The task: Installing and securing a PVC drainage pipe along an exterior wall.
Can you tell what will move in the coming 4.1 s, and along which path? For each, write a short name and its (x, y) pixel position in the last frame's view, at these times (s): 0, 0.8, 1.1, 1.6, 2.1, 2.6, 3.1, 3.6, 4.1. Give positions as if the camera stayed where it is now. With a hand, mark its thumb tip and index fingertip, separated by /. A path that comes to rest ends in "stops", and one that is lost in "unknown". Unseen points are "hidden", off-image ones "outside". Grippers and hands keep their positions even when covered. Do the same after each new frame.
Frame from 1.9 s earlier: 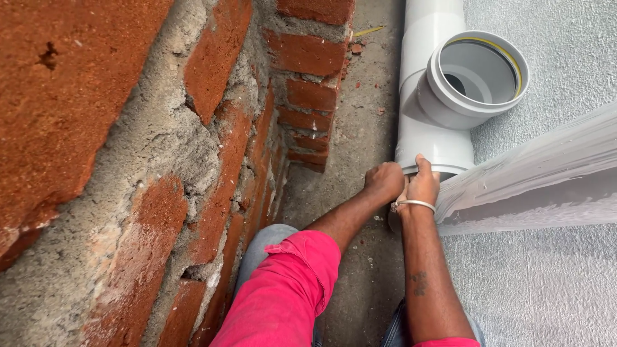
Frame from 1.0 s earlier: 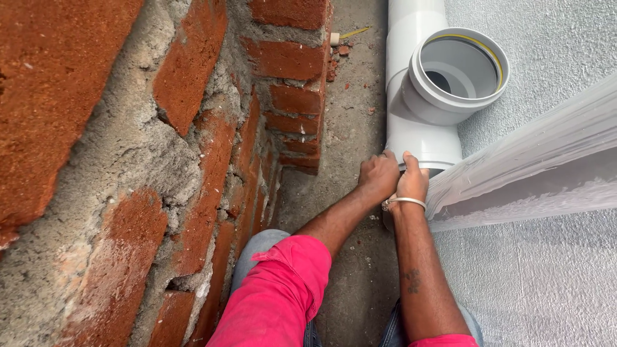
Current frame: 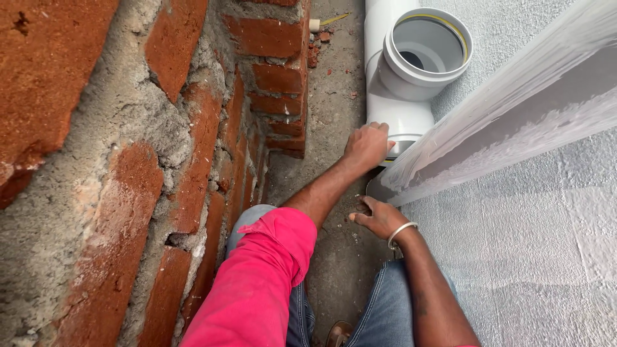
white PVC drainage pipe with tee fitting: (398, 77) (402, 75) (402, 79) (423, 77) (423, 77) (423, 77) (423, 77) (406, 81) (410, 80)
left hand: (394, 144)/(382, 134) (377, 147)/(375, 134) (379, 149)/(374, 132) (452, 170)/(436, 168) (395, 299)/(401, 232) outside/(456, 326) (410, 162)/(402, 159) (373, 151)/(363, 140) (373, 149)/(366, 143)
right hand: (350, 218)/(362, 199) (348, 222)/(356, 202) (348, 224)/(356, 203) (349, 222)/(355, 200) (350, 227)/(353, 205) (351, 230)/(353, 208) (345, 228)/(351, 207) (342, 227)/(349, 203) (343, 219)/(350, 194)

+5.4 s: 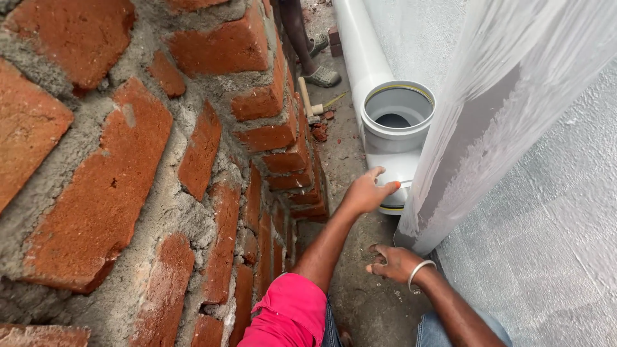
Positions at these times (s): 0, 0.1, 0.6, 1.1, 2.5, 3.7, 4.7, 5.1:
white PVC drainage pipe with tee fitting: (389, 133) (388, 135) (370, 123) (366, 127) (374, 121) (366, 127) (369, 117) (358, 134)
left hand: (400, 185)/(381, 169) (398, 184)/(380, 169) (401, 190)/(385, 180) (396, 190)/(381, 181) (386, 181)/(370, 161) (401, 213)/(393, 191) (390, 188)/(381, 175) (370, 135)/(359, 117)
right hand: (368, 271)/(372, 247) (368, 271)/(372, 248) (379, 265)/(387, 246) (377, 264)/(387, 246) (377, 259)/(385, 245) (372, 264)/(381, 249) (374, 255)/(381, 239) (371, 261)/(379, 246)

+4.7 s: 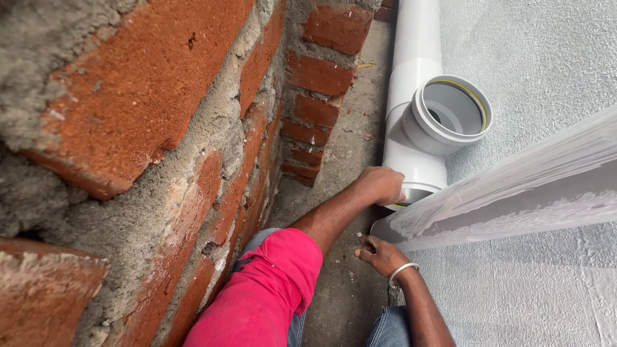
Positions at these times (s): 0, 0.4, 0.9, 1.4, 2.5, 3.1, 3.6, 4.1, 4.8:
white PVC drainage pipe with tee fitting: (416, 120) (406, 133) (406, 122) (405, 120) (407, 121) stops
left hand: (404, 198)/(397, 181) (421, 139)/(415, 116) (394, 205)/(388, 191) (393, 205)/(386, 190) stops

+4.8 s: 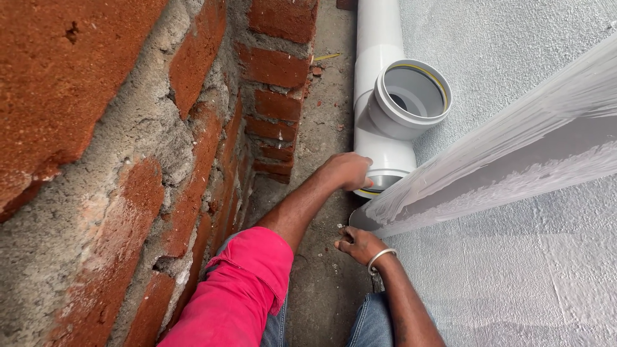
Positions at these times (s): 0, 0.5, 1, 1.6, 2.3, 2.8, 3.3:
white PVC drainage pipe with tee fitting: (384, 102) (384, 101) (383, 101) (380, 99) (373, 96) (369, 94) (368, 96)
left hand: (369, 186)/(363, 169) (370, 185)/(364, 168) (371, 186)/(363, 171) (374, 184)/(366, 169) (372, 179)/(363, 166) (371, 176)/(359, 165) (369, 173)/(358, 163)

